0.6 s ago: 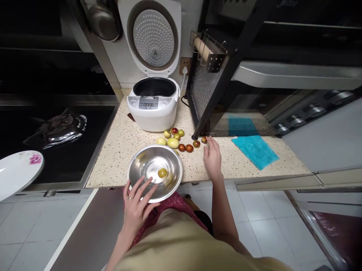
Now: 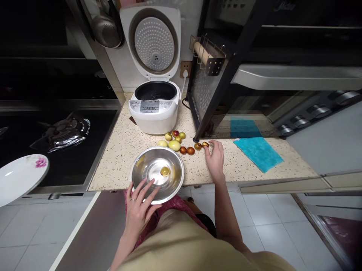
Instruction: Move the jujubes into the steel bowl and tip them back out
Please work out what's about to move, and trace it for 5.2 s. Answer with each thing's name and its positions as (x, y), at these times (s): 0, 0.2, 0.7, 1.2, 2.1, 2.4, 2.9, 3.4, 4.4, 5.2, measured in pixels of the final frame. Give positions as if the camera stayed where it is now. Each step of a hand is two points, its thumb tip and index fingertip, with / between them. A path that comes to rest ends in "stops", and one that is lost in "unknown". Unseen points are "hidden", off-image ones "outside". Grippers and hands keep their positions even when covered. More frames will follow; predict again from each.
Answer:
red and yellow jujube: (205, 145) (205, 146) (189, 158) (163, 163) (162, 180) stops
brown-green jujube: (197, 146) (197, 146) (197, 146) (197, 146) (197, 146) (196, 147) (196, 150) (162, 162) (161, 165) hidden
left hand: (159, 200)/(159, 189) (159, 199)/(159, 188) (160, 199)/(159, 188) (160, 199)/(159, 187) (157, 199)/(158, 186) (154, 199)/(157, 187) (150, 199)/(154, 187) (150, 199)/(154, 187) (149, 176)/(153, 163) (190, 155)/(194, 155)
right hand: (207, 146)/(206, 142) (204, 148)/(202, 143) (187, 160)/(187, 153) (166, 162)/(160, 164) (202, 151)/(198, 144) (198, 150)/(194, 143) (195, 155)/(195, 147) (168, 164)/(158, 164) (168, 186)/(167, 186) (192, 182)/(188, 186)

